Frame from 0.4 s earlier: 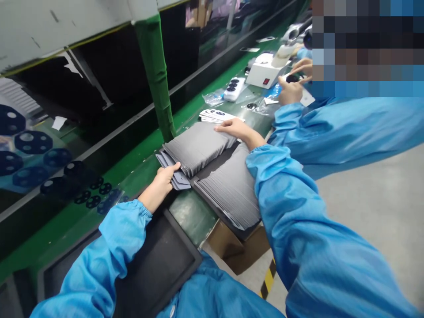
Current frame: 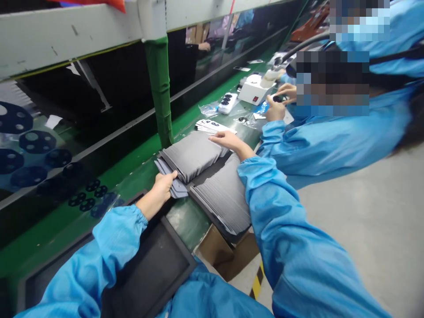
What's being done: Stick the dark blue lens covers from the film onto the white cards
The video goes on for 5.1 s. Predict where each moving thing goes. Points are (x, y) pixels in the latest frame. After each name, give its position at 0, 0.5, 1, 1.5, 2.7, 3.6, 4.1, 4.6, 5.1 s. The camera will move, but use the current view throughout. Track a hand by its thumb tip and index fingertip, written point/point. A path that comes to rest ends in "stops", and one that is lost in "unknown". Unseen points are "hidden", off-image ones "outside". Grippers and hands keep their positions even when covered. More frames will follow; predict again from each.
small bunch of gray-backed cards: (172, 179) (173, 181) (177, 179) (167, 179) (146, 187) (150, 182) (148, 184) stops
white card with a dark lens cover: hidden hidden hidden hidden hidden hidden (201, 139) (200, 142) (198, 150)
left hand: (174, 166)/(174, 169) (172, 164)/(174, 167) (172, 163)/(173, 166) (162, 165)/(165, 168) (140, 173)/(147, 175) (147, 172)/(153, 172) (144, 171)/(150, 172) stops

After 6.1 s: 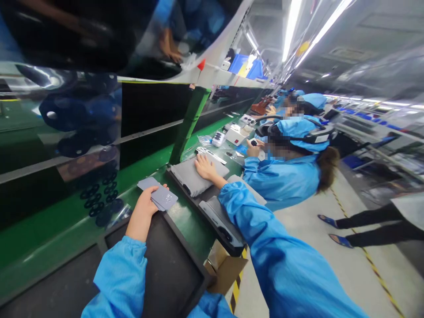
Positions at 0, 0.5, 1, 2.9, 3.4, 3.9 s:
right hand: (193, 165)/(197, 157) (175, 174)/(181, 163) (169, 198)/(167, 196) unknown

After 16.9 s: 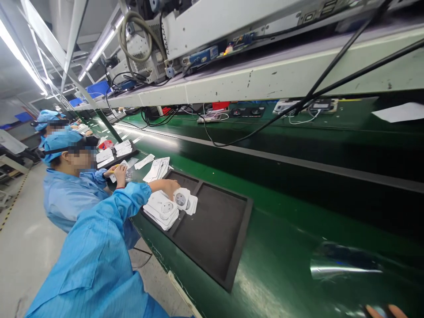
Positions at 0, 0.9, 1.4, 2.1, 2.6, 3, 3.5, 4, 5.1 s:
thick stack of white cards: hidden (162, 213) (162, 216) (162, 220) (151, 219) outside outside outside (299, 251)
clear film strip with dark blue lens covers: (351, 269) (351, 269) (351, 269) (351, 269) (351, 269) (351, 269) (351, 269) (351, 269) outside

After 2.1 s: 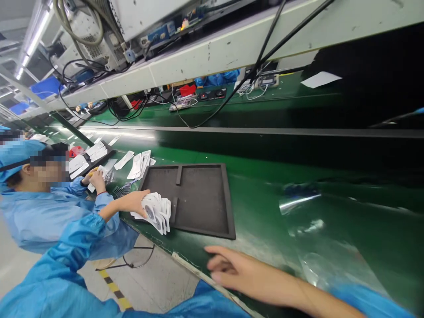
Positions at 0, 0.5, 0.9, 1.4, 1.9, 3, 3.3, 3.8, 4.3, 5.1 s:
thick stack of white cards: (156, 212) (145, 212) (264, 270) (323, 259) (318, 274) (271, 199) (272, 204) (272, 208) (272, 208) (278, 213)
clear film strip with dark blue lens covers: (305, 208) (305, 208) (305, 208) (305, 208) (305, 208) (363, 184) (381, 195) (420, 213) (395, 209) outside
left hand: (151, 206)/(151, 200) (139, 208)/(135, 204) unknown
right hand: (208, 268)/(199, 245) (146, 232)/(158, 199) (249, 273)/(294, 207) (320, 302)/(334, 222) (293, 301)/(324, 240) (327, 226)/(329, 201) (334, 257)/(341, 233) (337, 258)/(349, 224) (344, 261)/(338, 248) (255, 177)/(252, 177)

